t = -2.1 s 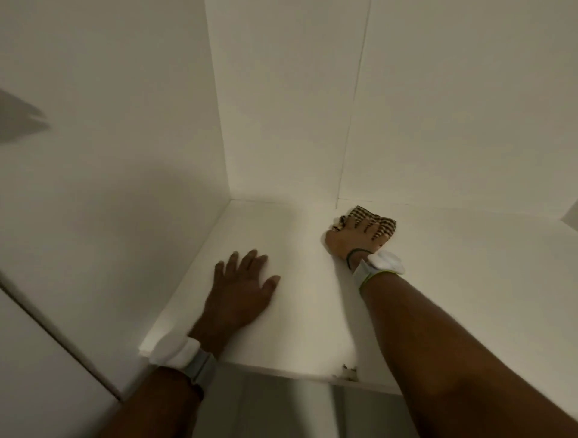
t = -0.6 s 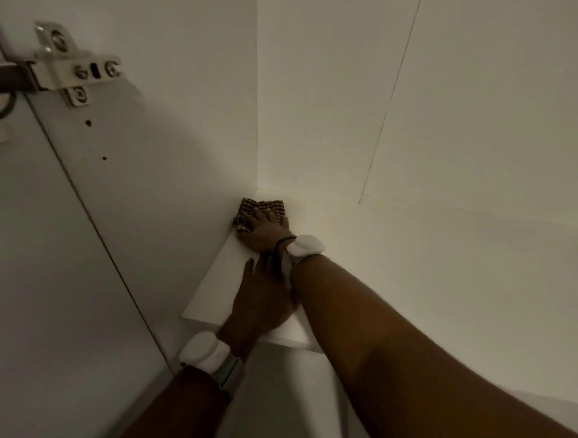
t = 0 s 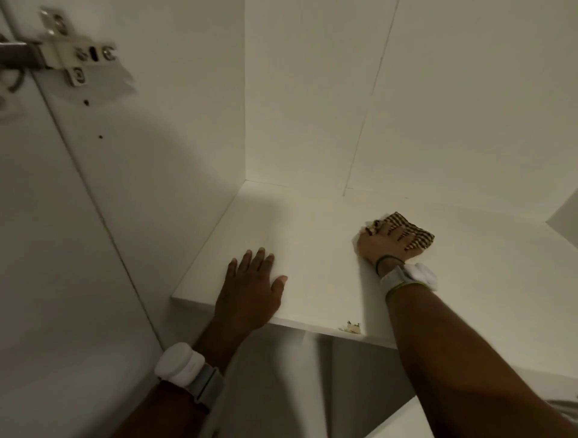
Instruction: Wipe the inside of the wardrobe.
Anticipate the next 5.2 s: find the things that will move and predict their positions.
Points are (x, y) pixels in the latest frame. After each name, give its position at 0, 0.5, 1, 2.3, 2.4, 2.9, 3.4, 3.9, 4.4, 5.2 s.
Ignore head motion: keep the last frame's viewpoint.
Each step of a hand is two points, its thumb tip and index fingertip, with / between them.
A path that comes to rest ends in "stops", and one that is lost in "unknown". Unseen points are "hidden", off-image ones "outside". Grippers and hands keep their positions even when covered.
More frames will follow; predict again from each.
checkered cloth: (401, 232) (254, 223) (428, 251) (394, 276) (321, 268) (320, 289) (430, 308) (411, 236) (371, 222) (449, 353)
left hand: (282, 273)/(271, 250) (276, 291)/(266, 276) (279, 291)/(269, 267) (243, 368)/(251, 312) (238, 379)/(244, 323) (250, 354)/(251, 314) (356, 319)/(348, 299) (367, 278)/(352, 258) (364, 276)/(351, 255) (304, 285)/(311, 277)
right hand: (367, 231)/(389, 224) (231, 239)/(239, 223) (397, 257)/(412, 245) (361, 279)/(378, 263) (289, 279)/(304, 258) (292, 317)/(298, 288) (401, 327)/(407, 297) (386, 244)/(394, 229) (354, 236)/(354, 222) (420, 375)/(429, 354)

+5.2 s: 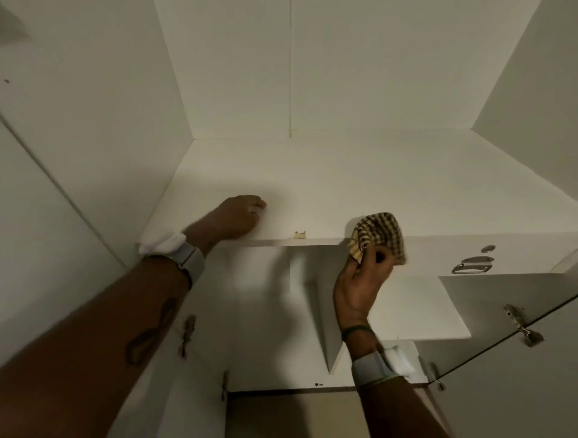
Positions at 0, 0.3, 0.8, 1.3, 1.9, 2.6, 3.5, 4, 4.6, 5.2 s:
checkered cloth: (377, 236) (256, 239) (203, 243) (205, 239) (404, 227) outside (548, 276) (542, 248) (402, 255) (391, 286)
left hand: (256, 212)/(264, 205) (214, 211)/(224, 204) (209, 212)/(209, 194) (209, 206)/(207, 200) (373, 205)/(361, 196) (480, 209)/(468, 196) (485, 203)/(473, 190) (436, 214)/(444, 204) (424, 222)/(436, 213) (424, 221)/(437, 213)
right hand: (358, 258)/(364, 241) (246, 257)/(247, 241) (191, 260)/(189, 250) (189, 258)/(188, 247) (389, 240)/(393, 229) outside (539, 280)/(541, 278) (517, 259)/(545, 248) (378, 269)/(396, 249) (378, 294)/(383, 285)

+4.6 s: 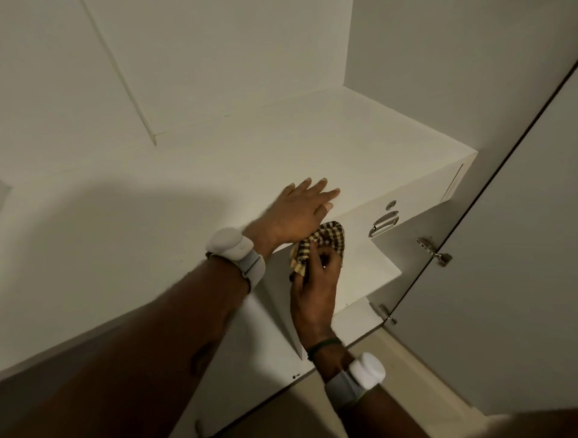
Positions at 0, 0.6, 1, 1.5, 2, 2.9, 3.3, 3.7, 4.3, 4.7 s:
checkered cloth: (318, 246) (320, 278) (319, 244) (367, 222) (397, 207) (457, 183) (417, 200) (462, 170) (341, 147) (346, 152)
left hand: (326, 204)/(335, 188) (326, 203)/(336, 189) (325, 203)/(336, 189) (324, 202)/(334, 190) (356, 181)/(362, 168) (410, 159)/(416, 146) (409, 158)/(415, 145) (409, 161)/(412, 151) (326, 186)/(319, 171) (341, 198)/(325, 186)
right hand: (300, 270)/(310, 242) (310, 292)/(312, 281) (308, 276)/(331, 240) (344, 239)/(372, 221) (379, 223)/(409, 205) (438, 192)/(462, 180) (400, 218)/(425, 195) (449, 185)/(467, 166) (339, 165)/(327, 153) (394, 228)/(388, 200)

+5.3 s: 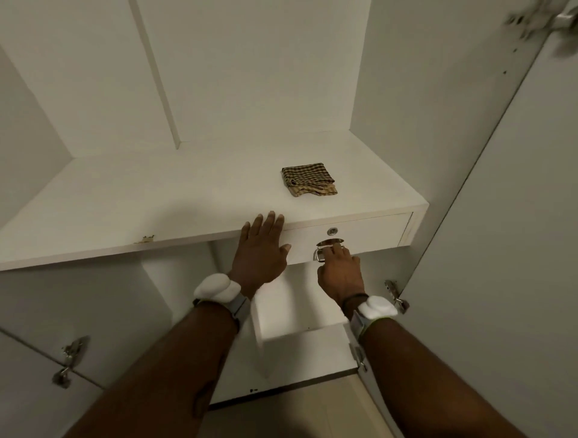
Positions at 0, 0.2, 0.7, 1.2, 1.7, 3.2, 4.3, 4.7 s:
checkered cloth: (309, 180) (309, 180) (309, 180) (309, 180) (309, 180) (308, 179) (263, 245) (262, 268)
white drawer with metal handle: (330, 239) (331, 239) (363, 281) (376, 316) (399, 359) (408, 382) stops
left hand: (286, 244)/(279, 215) (290, 236)/(281, 214) (319, 275)/(295, 257) (323, 334)/(310, 322) (330, 354)/(296, 325) (269, 210)/(264, 201) (257, 286)/(259, 275) (257, 300)/(261, 293)
right hand: (326, 274)/(326, 262) (327, 262)/(320, 258) (366, 348)/(357, 344) (398, 314)/(395, 314) (420, 392)/(418, 368) (301, 201)/(311, 185) (260, 268)/(256, 246) (258, 294)/(254, 267)

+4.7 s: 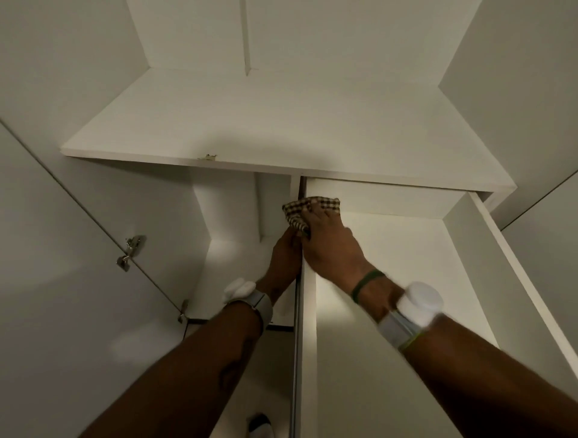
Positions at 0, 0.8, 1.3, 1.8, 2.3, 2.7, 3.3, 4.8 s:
checkered cloth: (310, 211) (317, 366) (304, 432) outside outside outside (577, 393) (473, 214)
left hand: (299, 240)/(303, 235) (307, 290)/(305, 268) (309, 299)/(311, 310) (320, 300)/(308, 307) (435, 345)/(409, 300) (455, 405)/(431, 331) (460, 355)/(442, 290) (459, 342)/(429, 301)
right hand: (305, 232)/(306, 207) (330, 400)/(303, 369) outside outside outside outside outside/(572, 411) (471, 230)/(468, 224)

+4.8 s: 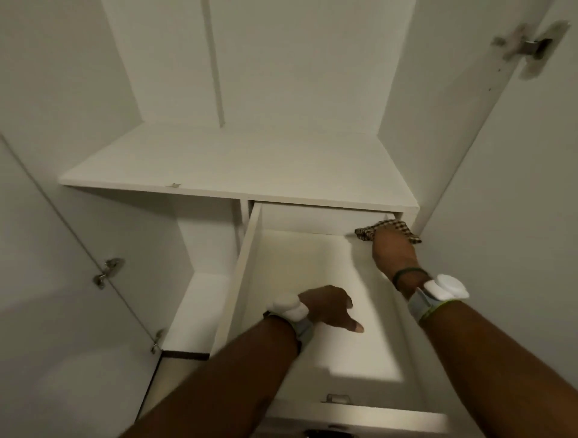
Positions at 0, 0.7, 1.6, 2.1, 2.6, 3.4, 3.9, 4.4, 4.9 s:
checkered cloth: (387, 230) (231, 235) (216, 299) (185, 370) (175, 355) (426, 253) (405, 221) (430, 290) (462, 350)
left hand: (361, 329)/(347, 300) (256, 320)/(252, 305) (203, 331)/(206, 326) (220, 366)/(235, 366) (200, 370)/(213, 376) (376, 297)/(363, 256) (366, 316)/(361, 264) (370, 318)/(365, 267) (371, 316)/(367, 275)
right hand: (379, 241)/(381, 237) (233, 234)/(241, 228) (218, 301)/(228, 300) (188, 369)/(200, 367) (192, 336)/(196, 357) (423, 252)/(419, 242) (395, 224)/(396, 215) (421, 296)/(422, 302) (441, 363)/(456, 379)

